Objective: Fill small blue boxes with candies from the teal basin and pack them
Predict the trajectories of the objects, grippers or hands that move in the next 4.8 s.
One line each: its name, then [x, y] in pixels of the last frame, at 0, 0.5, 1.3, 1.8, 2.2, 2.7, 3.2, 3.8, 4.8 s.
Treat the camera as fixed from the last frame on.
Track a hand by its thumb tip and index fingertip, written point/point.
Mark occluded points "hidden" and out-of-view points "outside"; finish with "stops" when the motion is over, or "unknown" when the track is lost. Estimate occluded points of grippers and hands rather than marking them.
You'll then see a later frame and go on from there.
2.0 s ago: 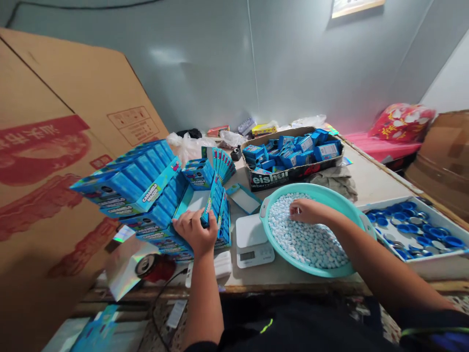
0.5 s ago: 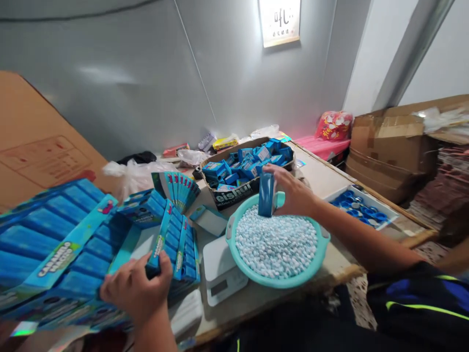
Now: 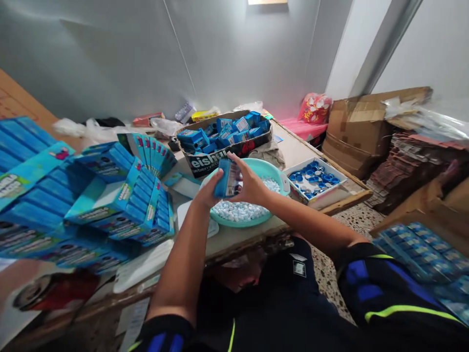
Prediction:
handful of white and blue candies: hidden hidden hidden [241, 148] [236, 159] stops
right hand: [225, 199]/[229, 153] [236, 212]/[233, 185] [239, 177]/[240, 173] [231, 138]/[238, 137] [228, 148]/[236, 146] stops

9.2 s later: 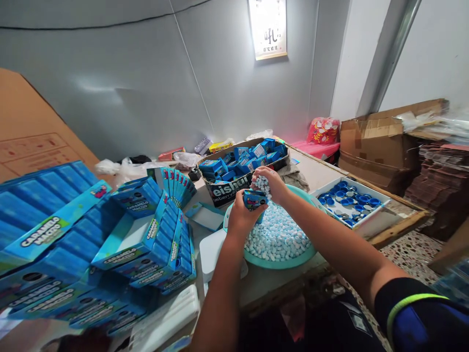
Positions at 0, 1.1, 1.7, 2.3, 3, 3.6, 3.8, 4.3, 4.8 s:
left hand: [266, 205]/[249, 192] [264, 203]/[246, 191] [263, 202]/[246, 191] [262, 200]/[244, 190] [259, 199]/[241, 190] stops
right hand: [255, 170]/[257, 174] [252, 172]/[251, 179] [254, 170]/[244, 174] [262, 159]/[245, 181] [255, 163]/[241, 173] [253, 166]/[243, 182] [254, 168]/[244, 184] [255, 171]/[247, 185] [255, 167]/[249, 184]

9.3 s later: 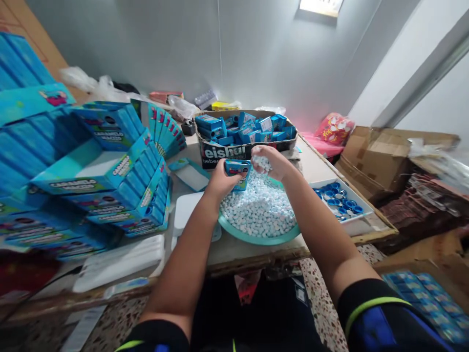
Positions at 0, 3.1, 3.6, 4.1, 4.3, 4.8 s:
small blue candy box: [237, 174] hidden [186, 191] [195, 205] stops

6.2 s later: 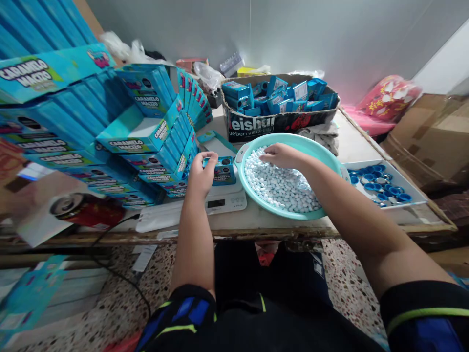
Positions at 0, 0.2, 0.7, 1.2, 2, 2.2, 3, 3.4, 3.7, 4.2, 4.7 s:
small blue candy box: [221, 170] [221, 170] [215, 161] [281, 147] [277, 151] [279, 150] [273, 151] [279, 150] [274, 147] [271, 144] [268, 145]
handful of white and blue candies: hidden hidden [283, 143] [297, 128] [296, 126] [295, 128] [291, 128] [291, 136] hidden hidden hidden
left hand: [216, 152]/[214, 154] [217, 153]/[216, 155] [223, 161]/[203, 144] [290, 141]/[278, 126] [287, 150]/[279, 134] [288, 152]/[281, 135] [284, 148]/[275, 137] [287, 151]/[281, 135] [279, 147]/[276, 134] [276, 142]/[270, 137] [273, 142]/[268, 137]
right hand: [259, 158]/[267, 164] [260, 147]/[266, 155] [274, 129]/[275, 139] [302, 109]/[300, 114] [303, 93]/[297, 115] [301, 95]/[297, 116] [298, 91]/[298, 119] [301, 91]/[302, 119] [298, 92]/[299, 120] [289, 98]/[288, 120] [278, 132]/[274, 115]

